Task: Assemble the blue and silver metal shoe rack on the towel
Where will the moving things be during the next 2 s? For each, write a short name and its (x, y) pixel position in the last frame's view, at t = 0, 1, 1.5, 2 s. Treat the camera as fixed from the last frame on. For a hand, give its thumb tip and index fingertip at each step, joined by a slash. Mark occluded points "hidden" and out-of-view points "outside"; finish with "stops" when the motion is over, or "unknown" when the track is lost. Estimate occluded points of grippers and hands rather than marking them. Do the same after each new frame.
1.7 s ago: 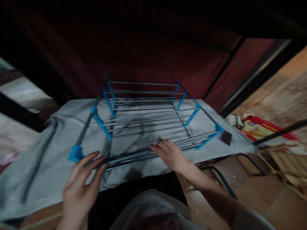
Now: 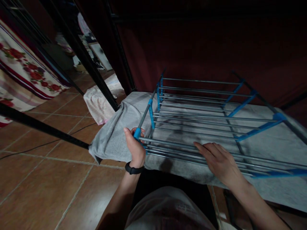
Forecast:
blue and silver metal shoe rack: (198, 126) (194, 118) stops
left hand: (124, 130)/(143, 132) (145, 136)/(148, 138) (145, 137)/(149, 139) (147, 129)/(145, 128)
right hand: (206, 153)/(194, 144) outside/(300, 159) unknown

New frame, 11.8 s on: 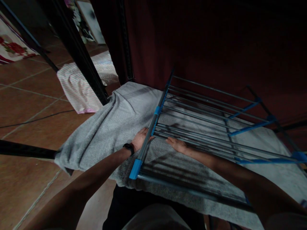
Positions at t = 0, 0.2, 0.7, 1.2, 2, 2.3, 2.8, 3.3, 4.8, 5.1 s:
blue and silver metal shoe rack: (202, 133) (203, 134) (203, 135) (202, 135) (203, 135) (206, 136) (208, 137) (212, 138) (215, 139) (216, 140)
right hand: (167, 141)/(167, 143) (167, 141)/(167, 143) (167, 140)/(167, 142) (170, 146)/(168, 141) (173, 149)/(166, 151) (181, 136)/(174, 132) (178, 131)/(176, 129) (180, 129)/(178, 129) (182, 127)/(181, 126) (183, 127)/(181, 127)

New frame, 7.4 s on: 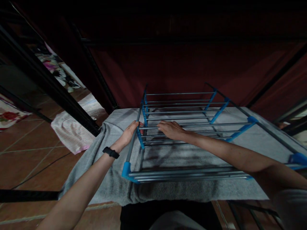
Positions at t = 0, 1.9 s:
left hand: (139, 122)/(142, 126) (145, 124)/(143, 123)

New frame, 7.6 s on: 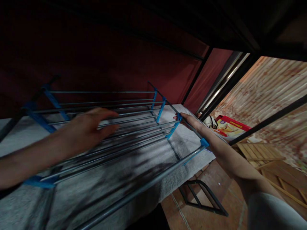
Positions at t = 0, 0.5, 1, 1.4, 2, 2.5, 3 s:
blue and silver metal shoe rack: (120, 134) (125, 129) (124, 130) (124, 130) (124, 131) (124, 132) (123, 134)
right hand: (181, 113)/(177, 116) (178, 114)/(176, 116) (177, 115)/(175, 117) (177, 115)/(175, 117) (175, 115)/(174, 118) stops

